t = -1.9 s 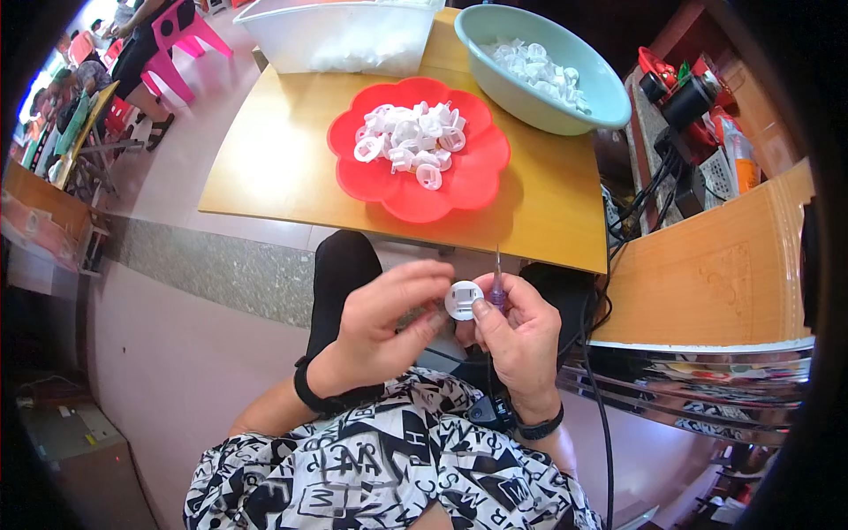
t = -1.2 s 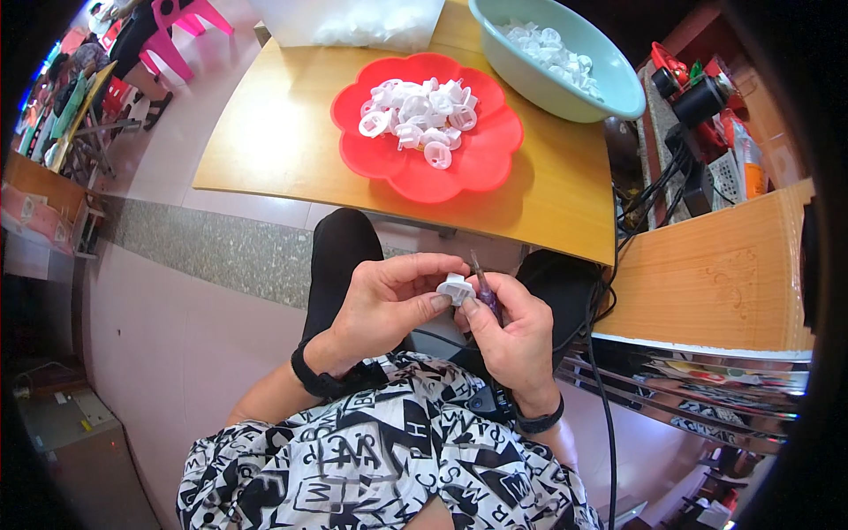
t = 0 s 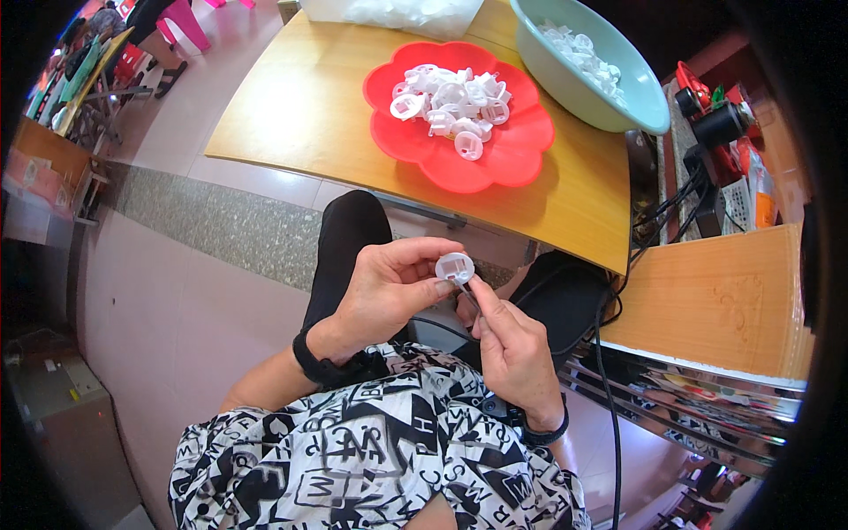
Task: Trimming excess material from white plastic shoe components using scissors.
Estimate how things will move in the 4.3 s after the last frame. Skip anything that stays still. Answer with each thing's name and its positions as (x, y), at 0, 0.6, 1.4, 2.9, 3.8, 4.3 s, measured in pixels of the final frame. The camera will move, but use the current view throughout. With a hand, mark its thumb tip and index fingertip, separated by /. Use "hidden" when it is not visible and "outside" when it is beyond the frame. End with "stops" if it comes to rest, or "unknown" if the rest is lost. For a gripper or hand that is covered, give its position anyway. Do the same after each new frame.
purple-handled trimming tool: (477, 307) (474, 306) (480, 302) (474, 302) (480, 287) (472, 292)

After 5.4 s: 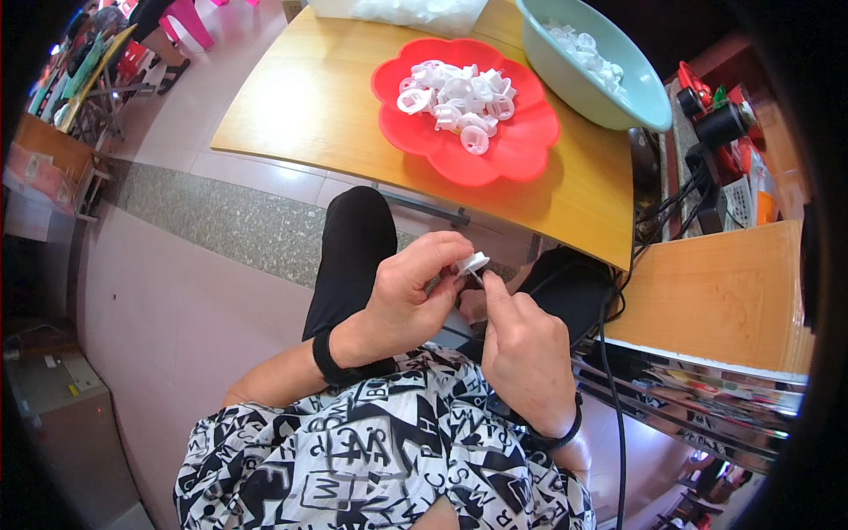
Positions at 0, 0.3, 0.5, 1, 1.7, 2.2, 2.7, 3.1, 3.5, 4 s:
purple-handled trimming tool: (480, 281) (483, 287) (490, 293) (512, 241) (551, 229) (534, 233) (513, 243) (532, 243) (512, 243) (490, 268)
round white plastic component: (472, 264) (474, 272) (475, 262) (476, 234) hidden hidden hidden hidden hidden hidden
round white plastic component: hidden hidden hidden hidden hidden (500, 198) (489, 233) (497, 238) (483, 238) (464, 228)
left hand: (453, 280)/(470, 252) (454, 284)/(474, 258) (461, 279)/(474, 245) (469, 255)/(475, 204) (457, 141)/(477, 132) (489, 186)/(485, 178) (470, 237)/(481, 220) (485, 244)/(498, 223) (475, 243)/(488, 225) (454, 231)/(462, 213)
right hand: (496, 323)/(492, 279) (502, 322)/(495, 288) (502, 322)/(496, 286) (493, 243)/(499, 244) (540, 236)/(532, 219) (516, 243)/(513, 225) (494, 258)/(489, 248) (508, 250)/(506, 244) (489, 249)/(489, 235) (494, 288)/(488, 240)

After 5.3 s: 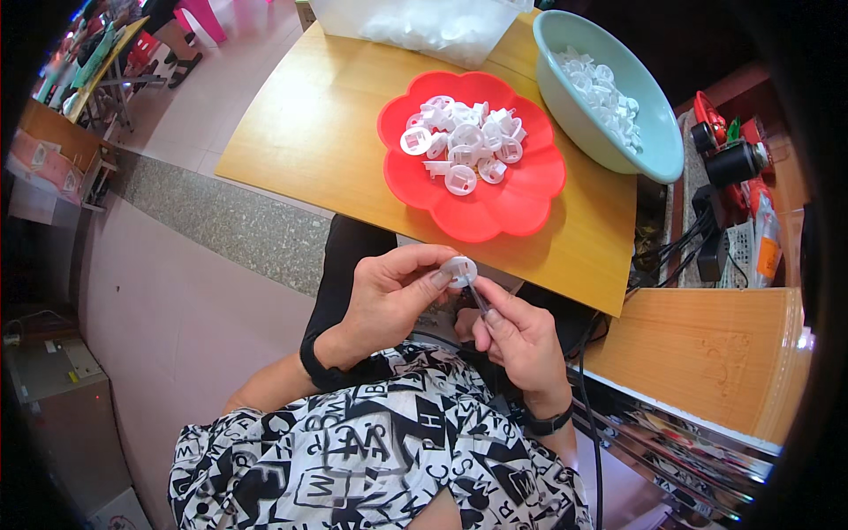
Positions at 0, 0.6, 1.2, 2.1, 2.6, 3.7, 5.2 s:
left hand: (450, 274)/(459, 256) (450, 270)/(460, 252) (446, 281)/(459, 258) (459, 269)/(466, 244) (467, 283)/(471, 250) (454, 288)/(468, 259) (460, 281)/(473, 251)
right hand: (489, 317)/(475, 279) (492, 325)/(480, 281) (492, 327)/(477, 283) (488, 312)/(470, 283) (482, 317)/(469, 282) (497, 335)/(496, 289) (494, 331)/(497, 285)

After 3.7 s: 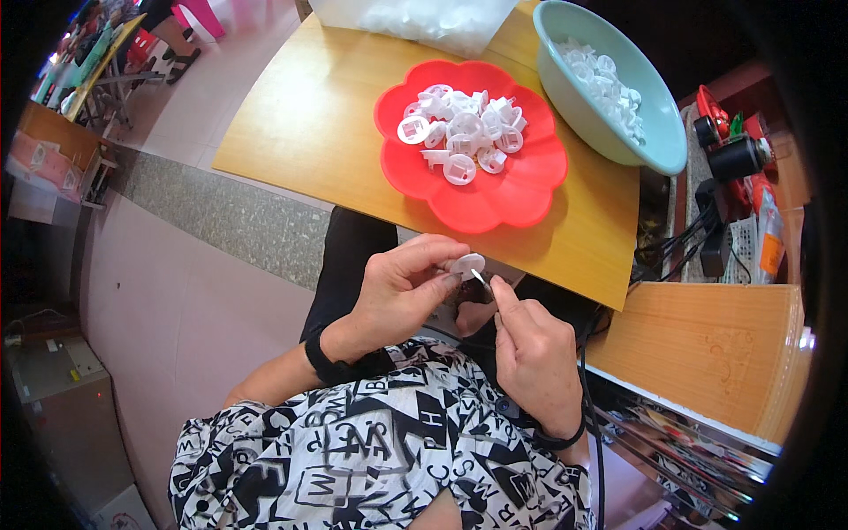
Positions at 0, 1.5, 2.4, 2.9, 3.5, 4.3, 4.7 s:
purple-handled trimming tool: (489, 289) (489, 288) (485, 298) (476, 292) (502, 319) (506, 334) (505, 328)
round white plastic component: (468, 266) (471, 261) (473, 269) (475, 274) (487, 278) (497, 296) (509, 304)
left hand: (454, 280)/(468, 251) (459, 273)/(472, 242) (454, 285)/(479, 256) (456, 284)/(481, 261) (476, 295)/(492, 255) (478, 309)/(506, 283) (481, 306)/(515, 295)
right hand: (498, 329)/(496, 281) (494, 325)/(498, 277) (493, 333)/(496, 292) (489, 341)/(496, 287) (504, 358)/(516, 316) (499, 363)/(500, 325) (506, 359)/(514, 322)

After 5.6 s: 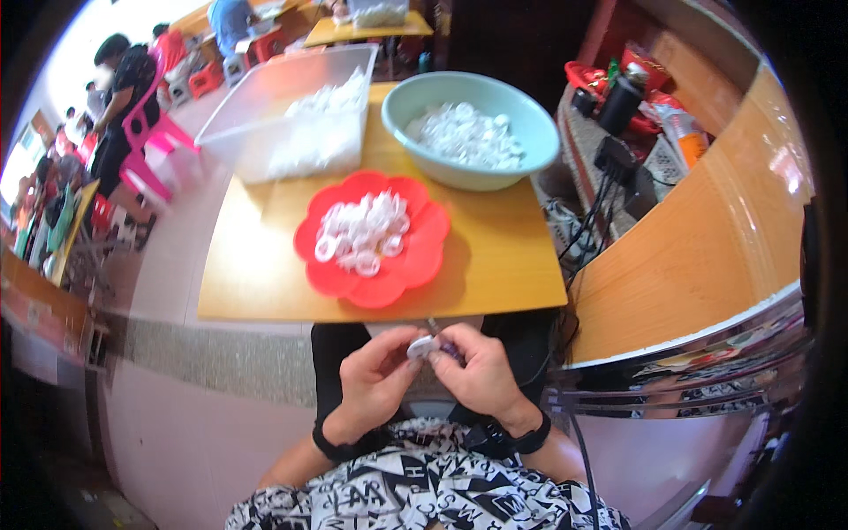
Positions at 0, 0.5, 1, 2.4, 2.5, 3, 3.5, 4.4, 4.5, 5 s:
purple-handled trimming tool: (447, 346) (468, 231) (479, 262) (480, 269) (482, 270) (487, 250) (487, 260) (437, 364) (431, 365) (423, 399)
round white plastic component: (367, 264) (367, 264) (367, 264) (395, 282) (397, 283) (445, 375) (425, 387) (412, 375) (407, 375) (394, 376)
left hand: (421, 363)/(417, 331) (422, 487)/(445, 473) (455, 515)/(484, 511) (378, 263)/(376, 250) (401, 289)/(396, 276) (457, 382)/(461, 366) (426, 393)/(429, 365) (404, 388)/(406, 361) (401, 385)/(403, 360) (386, 388)/(387, 362)
right hand: (431, 354)/(435, 342) (456, 237)/(451, 223) (471, 267)/(472, 268) (472, 266)/(470, 265) (472, 268)/(470, 267) (476, 253)/(473, 256) (480, 260)/(476, 262) (418, 380)/(419, 373) (416, 382)/(415, 371) (434, 411)/(413, 376)

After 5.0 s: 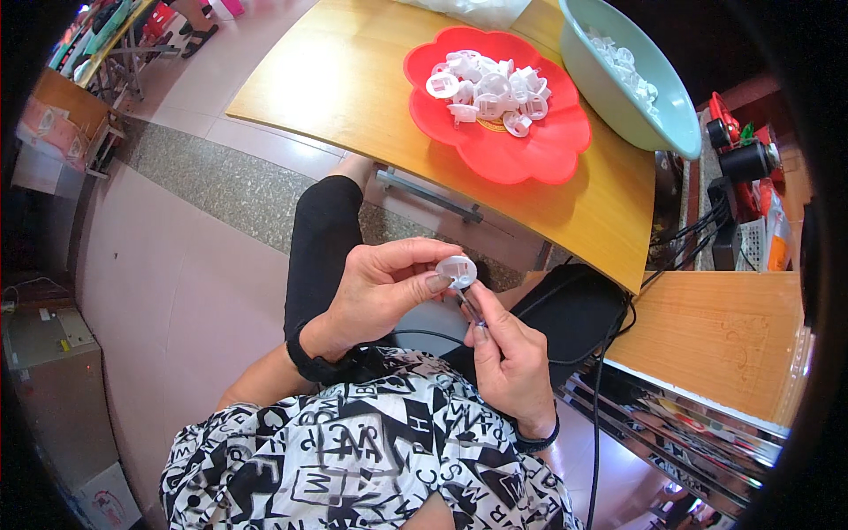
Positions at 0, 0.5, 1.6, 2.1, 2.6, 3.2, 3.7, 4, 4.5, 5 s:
purple-handled trimming tool: (474, 314) (475, 309) (480, 309) (476, 299) (473, 307) (474, 301) (476, 300) (474, 303) (468, 296) (461, 289)

